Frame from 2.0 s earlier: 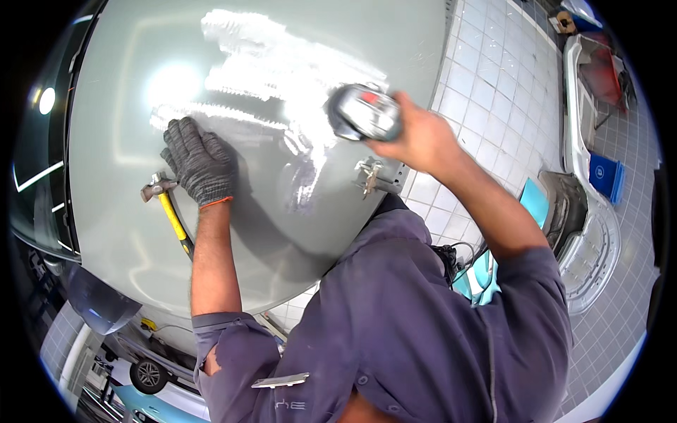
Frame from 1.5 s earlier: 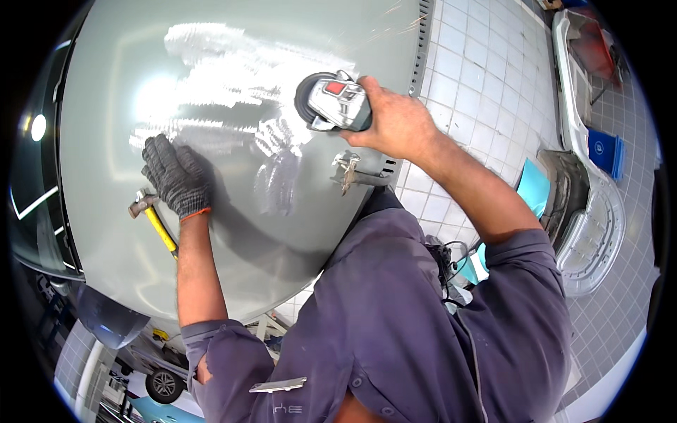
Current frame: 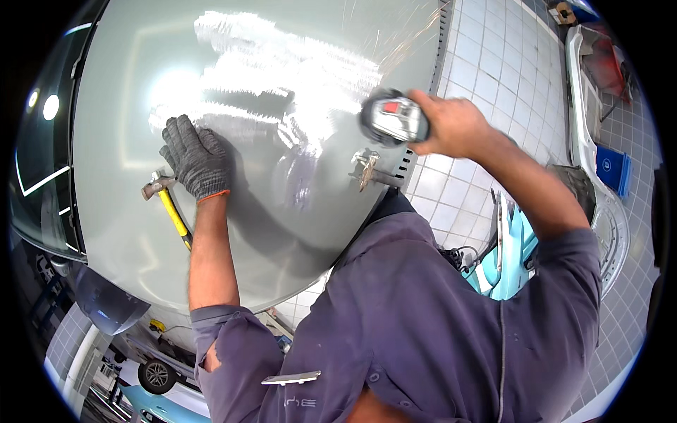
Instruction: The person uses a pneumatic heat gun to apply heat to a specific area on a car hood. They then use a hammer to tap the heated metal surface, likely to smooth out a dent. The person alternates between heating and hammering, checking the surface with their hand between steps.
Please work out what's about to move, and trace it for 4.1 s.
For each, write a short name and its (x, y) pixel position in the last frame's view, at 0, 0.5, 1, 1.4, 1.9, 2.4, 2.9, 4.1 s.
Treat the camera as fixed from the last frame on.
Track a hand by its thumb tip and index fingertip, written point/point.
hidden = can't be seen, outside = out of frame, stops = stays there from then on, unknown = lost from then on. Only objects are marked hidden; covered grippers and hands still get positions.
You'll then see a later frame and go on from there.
angle grinder: (410, 121) (476, 149) (481, 229) (479, 223) (480, 221) (483, 205) (493, 189) (508, 188)
left hand: (205, 130)/(184, 118) (295, 142)/(286, 106) (335, 137)/(328, 92) (344, 156)/(350, 111) (332, 167)/(341, 129) (337, 152)/(310, 101) (306, 150)/(271, 105) (297, 129)/(261, 88)
right hand: (416, 144)/(412, 98) (478, 160)/(498, 130) (490, 218)/(504, 210) (493, 208)/(505, 201) (493, 210)/(504, 201) (492, 203)/(503, 194) (493, 201)/(505, 177) (488, 241)/(508, 214)

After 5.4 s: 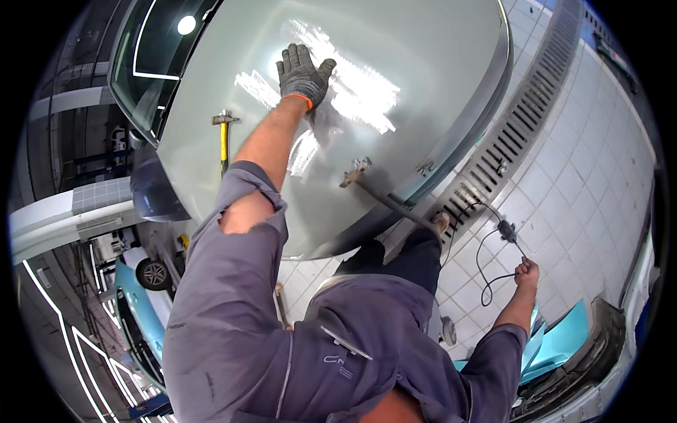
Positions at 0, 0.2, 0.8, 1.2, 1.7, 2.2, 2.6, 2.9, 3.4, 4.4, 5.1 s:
angle grinder: (508, 232) (504, 228) (501, 254) stops
dent puller gun with orange slide weight: hidden hidden hidden outside outside outside outside outside (404, 264) (419, 153) (369, 129)
left hand: (334, 66)/(303, 47) (318, 85)/(295, 64) (318, 97)/(303, 85) (312, 140)/(303, 112) (320, 127)/(316, 111) (386, 275)/(399, 258) (358, 421)/(378, 415) outside (350, 143)/(382, 164) (328, 73)/(345, 70) (301, 87)/(298, 81)
right hand: (528, 257)/(525, 256) (523, 267)/(520, 266) (489, 300)/(496, 295) (369, 357)/(380, 350) outside outside outside outside outside/(450, 408) (433, 406)/(464, 341) outside/(430, 388)

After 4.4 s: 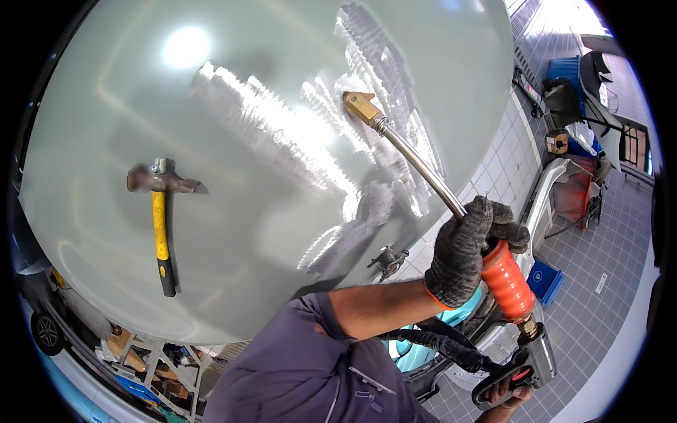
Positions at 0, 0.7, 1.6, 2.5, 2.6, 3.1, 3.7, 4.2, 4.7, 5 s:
dent puller gun with orange slide weight: (507, 281) (491, 269) (488, 282) (484, 288) (482, 290) (475, 307) (481, 308) (474, 307) (471, 308) (480, 314)
left hand: (480, 199)/(503, 213) (391, 165)/(443, 191) (473, 224)/(465, 217) (476, 226)/(490, 229) (468, 219)/(489, 225) (420, 188)/(438, 232) (439, 199)/(456, 231) (463, 234)/(476, 244) (421, 194)/(445, 223) (435, 201)/(455, 239)
right hand: (518, 386)/(514, 360) (518, 391)/(505, 383) (500, 382)/(494, 363) (498, 388)/(492, 368) (498, 387)/(491, 367) (481, 401)/(474, 382) (479, 400)/(475, 380) (476, 398)/(472, 378) (476, 385)/(465, 371) (467, 396)/(469, 376)

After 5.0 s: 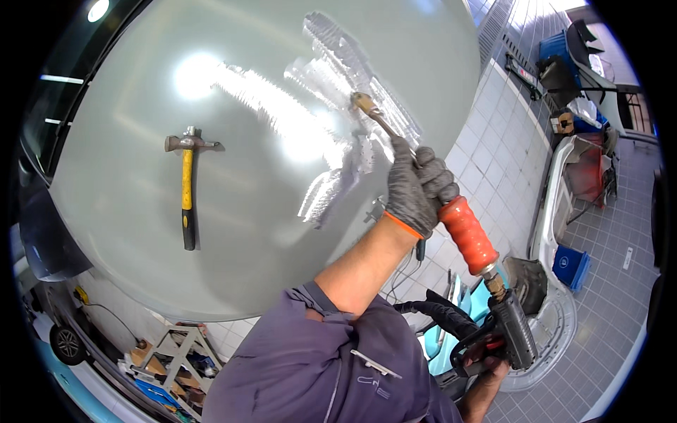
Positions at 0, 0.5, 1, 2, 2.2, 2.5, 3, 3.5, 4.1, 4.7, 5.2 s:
dent puller gun with orange slide weight: (469, 235) (466, 239) (457, 241) (448, 233) (449, 232) (443, 231) (412, 249) (454, 241) (451, 239) (451, 253) (452, 248)
left hand: (395, 133)/(420, 161) (396, 144)/(418, 165) (414, 159)/(435, 173) (372, 134)/(397, 162) (379, 138)/(409, 161) (406, 155)/(426, 171) (357, 146)/(370, 179) (399, 146)/(420, 169) (414, 153)/(430, 173) (397, 153)/(410, 182) (426, 175)/(444, 195)
right hand: (488, 359)/(487, 336) (495, 360)/(493, 336) (485, 363)/(482, 340) (480, 357)/(478, 332) (481, 356)/(478, 332) (475, 359)/(475, 330) (444, 367)/(452, 347) (478, 360)/(480, 333) (473, 364)/(473, 339) (463, 368)/(467, 340) (475, 365)/(476, 340)

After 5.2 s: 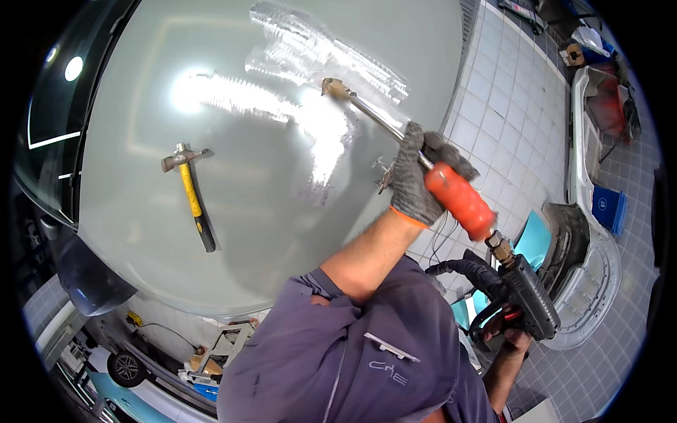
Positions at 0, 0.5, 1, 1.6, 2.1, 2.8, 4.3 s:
dent puller gun with orange slide weight: (461, 202) (459, 201) (465, 214) (470, 202) (464, 204) (471, 204) (474, 215)
left hand: (410, 126)/(436, 144) (370, 112)/(402, 132) (373, 113)/(400, 143) (414, 121)/(444, 138) (383, 114)/(408, 131) (398, 109)/(422, 133) (400, 124)/(422, 146)

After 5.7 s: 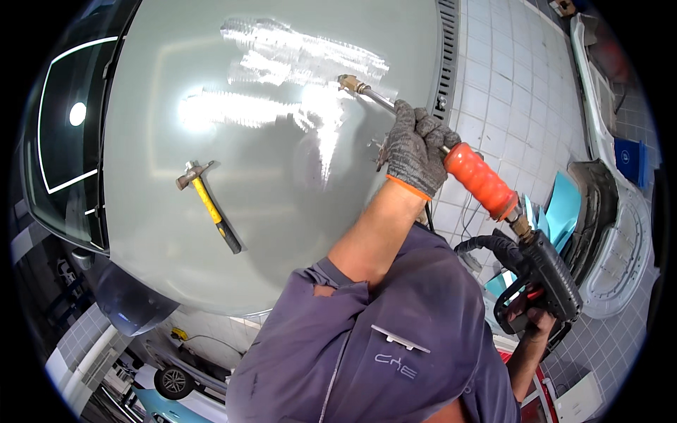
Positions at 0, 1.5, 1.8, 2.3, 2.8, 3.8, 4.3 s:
dent puller gun with orange slide weight: (481, 182) (471, 176) (492, 175) (484, 195) (482, 196) (492, 201) (487, 200)
left hand: (397, 100)/(418, 119) (393, 90)/(404, 115) (426, 104)/(429, 118) (412, 113)/(414, 140) (447, 127)/(457, 140) (428, 122)/(439, 141) (419, 120)/(428, 139)
right hand: (527, 315)/(527, 284) (528, 311)/(526, 284) (556, 309)/(544, 287) (549, 313)/(540, 287) (541, 318)/(534, 292) (537, 328)/(537, 298) (538, 326)/(536, 297)

